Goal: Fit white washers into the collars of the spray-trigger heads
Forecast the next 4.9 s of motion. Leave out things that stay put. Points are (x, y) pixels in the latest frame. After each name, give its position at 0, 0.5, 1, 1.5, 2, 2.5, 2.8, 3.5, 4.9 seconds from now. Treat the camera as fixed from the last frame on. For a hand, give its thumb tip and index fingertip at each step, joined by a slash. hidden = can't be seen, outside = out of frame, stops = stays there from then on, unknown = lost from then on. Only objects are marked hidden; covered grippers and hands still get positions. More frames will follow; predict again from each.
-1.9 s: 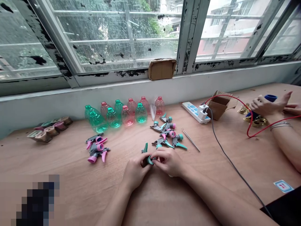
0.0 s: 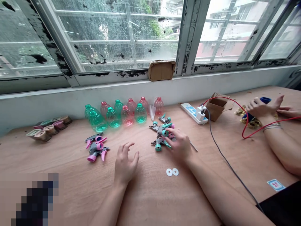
pink and grey spray-trigger head: (94, 155) (98, 159) (116, 150) (138, 148) (138, 150) (130, 146) (127, 145) (136, 149) (146, 153)
white washer: (169, 172) (169, 172) (168, 172) (169, 170) (166, 166) (160, 162) (160, 161) hidden hidden
left hand: (136, 152)/(134, 145) (125, 150)/(122, 149) (128, 150)/(125, 149) (136, 151)/(134, 147) (138, 152)/(135, 145) (135, 147)/(131, 144) (132, 146)/(128, 144) (137, 148)/(136, 143) (147, 154)/(149, 145)
right hand: (165, 137)/(165, 131) (161, 158)/(163, 156) (169, 177)/(167, 172) (172, 175)/(168, 171) (167, 173)/(163, 168) (161, 164)/(156, 164) (160, 163)/(154, 164) (156, 156)/(152, 154) (150, 161)/(155, 163)

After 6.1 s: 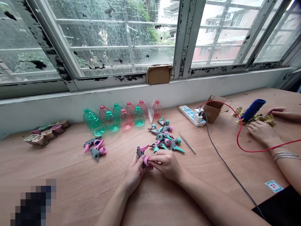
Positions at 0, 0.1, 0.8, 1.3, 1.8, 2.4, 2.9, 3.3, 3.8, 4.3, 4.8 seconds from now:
pink and grey spray-trigger head: (143, 156) (143, 155) (143, 158) (142, 157) (153, 139) stops
pink and grey spray-trigger head: (97, 153) (97, 153) (97, 153) (97, 153) (99, 149) (135, 151) (136, 153) (137, 154) (146, 163) (147, 163) (145, 160)
white washer: (174, 175) (174, 175) (174, 175) (174, 175) (174, 175) (173, 175) (172, 175) (174, 176) (148, 163) (148, 164) hidden
left hand: (146, 154)/(146, 148) (146, 155)/(146, 149) (146, 158)/(139, 159) (147, 156)/(145, 155) (110, 152)/(107, 147) (136, 157)/(141, 148) (140, 158)/(139, 148) (140, 159)/(140, 150) (147, 167)/(150, 160) (150, 167)/(151, 161) (149, 164)/(150, 159)
right hand: (149, 161)/(147, 162) (149, 161)/(147, 161) (150, 158)/(148, 160) (150, 166)/(147, 156) (158, 144)/(156, 138) (177, 176)/(174, 175) (177, 178)/(171, 177) (177, 178)/(175, 177) (147, 164)/(150, 162) (146, 162)/(149, 162) (147, 162)/(145, 162)

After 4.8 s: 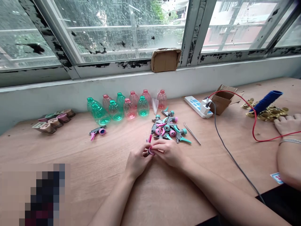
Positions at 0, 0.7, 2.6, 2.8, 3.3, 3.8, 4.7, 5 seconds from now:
pink and grey spray-trigger head: (150, 149) (149, 147) (147, 139) stops
pink and grey spray-trigger head: (99, 131) (99, 131) (144, 146) (145, 147) (134, 149) (128, 145) (131, 144) (132, 143)
teal and grey spray-trigger head: (181, 137) (181, 137) (181, 137) (183, 142) (189, 152) (177, 157) stops
metal tweezers: (192, 134) (192, 134) (192, 134) (192, 134) (192, 134) (192, 134) (175, 125) (174, 123)
left hand: (153, 153)/(154, 148) (121, 138)/(120, 136) (148, 147)/(147, 142) (149, 148)/(147, 142) (137, 146)/(137, 140) (133, 141)/(132, 137) (138, 145)/(136, 141) (135, 145)/(136, 139)
right hand: (151, 150)/(149, 151) (153, 150)/(151, 151) (161, 114)/(162, 112) (161, 120)/(161, 117) (170, 121)/(165, 118) (173, 120)/(169, 119) (177, 125)/(175, 129) (176, 126)/(175, 128)

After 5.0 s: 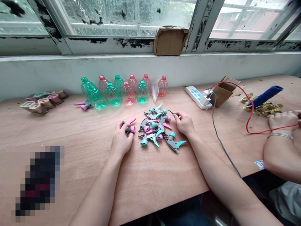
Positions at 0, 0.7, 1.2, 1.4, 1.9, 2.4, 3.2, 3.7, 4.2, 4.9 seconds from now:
teal and grey spray-trigger head: (147, 140) (147, 140) (152, 142) (148, 141) (138, 138) (129, 135) stops
pink and grey spray-trigger head: (144, 127) (144, 127) (139, 123) stops
pink and grey spray-trigger head: (130, 129) (123, 126) stops
pink and grey spray-trigger head: (159, 136) (159, 136) (159, 136) (155, 136) (149, 134) (139, 129) (143, 134) (148, 140) (145, 136) (147, 137)
white washer: hidden hidden hidden hidden (149, 134) (138, 129) (142, 132) (148, 136) (145, 133) (147, 134)
metal tweezers: (172, 113) (171, 116) (172, 117) (171, 117) (172, 116) (174, 114) (158, 124) (168, 119) (171, 132) (158, 125)
left hand: (132, 132)/(134, 127) (144, 142)/(151, 143) (157, 146)/(157, 135) (154, 143)/(156, 135) (152, 137)/(150, 130) (142, 132)/(137, 125) (147, 135)/(142, 131) (155, 141)/(156, 137) (151, 136)/(150, 132) (152, 138)/(153, 133)
right hand: (174, 116)/(172, 118) (173, 118)/(170, 120) (172, 118)/(169, 119) (172, 118)/(169, 120) (172, 118)/(170, 120) (175, 117)/(170, 115) (163, 128)/(158, 125) (169, 122)/(166, 120) (169, 141)/(178, 144) (161, 128)/(158, 127)

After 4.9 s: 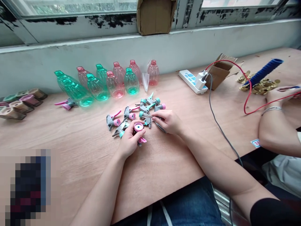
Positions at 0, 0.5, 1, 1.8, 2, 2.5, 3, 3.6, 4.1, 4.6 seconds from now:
pink and grey spray-trigger head: (139, 130) (142, 131) (140, 131) (144, 133) (143, 132) (144, 134) (144, 136) (141, 131) stops
white washer: (139, 127) (141, 129) (141, 129) (147, 130) (145, 129) (146, 131) (146, 134) (142, 129) (142, 129) (158, 119)
metal tweezers: (150, 116) (150, 117) (154, 123) (154, 127) (153, 126) (154, 128) (154, 131) (151, 126) (150, 126) (166, 115)
left hand: (145, 131)/(145, 125) (148, 132)/(146, 126) (146, 131)/(142, 125) (147, 132)/(148, 127) (146, 131)/(145, 127) (148, 134)/(147, 128) (149, 137)/(148, 129) (147, 132)/(143, 126) stops
right hand: (153, 119)/(150, 119) (154, 119)/(150, 117) (152, 124)/(149, 125) (156, 127)/(161, 133) (155, 127)/(158, 132) (156, 128)/(158, 133) (156, 131)/(154, 134) (151, 128)/(148, 129) (150, 128)/(147, 128) (165, 118)/(164, 120)

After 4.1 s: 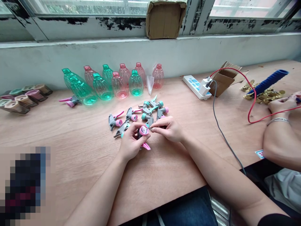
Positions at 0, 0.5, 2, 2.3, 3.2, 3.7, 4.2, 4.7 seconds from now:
pink and grey spray-trigger head: (114, 122) (114, 122) (114, 122) (114, 122) (108, 120) (134, 129) (137, 129) (140, 128)
pink and grey spray-trigger head: (143, 133) (144, 133) (108, 122) (93, 125) (86, 130) stops
white washer: (144, 131) (161, 122) hidden (185, 128) stops
metal tweezers: (153, 128) (169, 118) (182, 118) (185, 116) (163, 119) (150, 125) (148, 125) (150, 128)
left hand: (150, 134)/(146, 128) (150, 135)/(147, 129) (116, 125)/(115, 116) (95, 127)/(98, 123) (111, 122)/(113, 116) (135, 130)/(137, 124) (137, 133)/(140, 124) (137, 132)/(142, 124)
right hand: (152, 130)/(149, 130) (168, 121)/(167, 123) (184, 129)/(183, 127) (182, 122)/(184, 122) (160, 121)/(160, 121) (152, 128)/(147, 126) (151, 128)/(146, 128) (153, 128)/(149, 129)

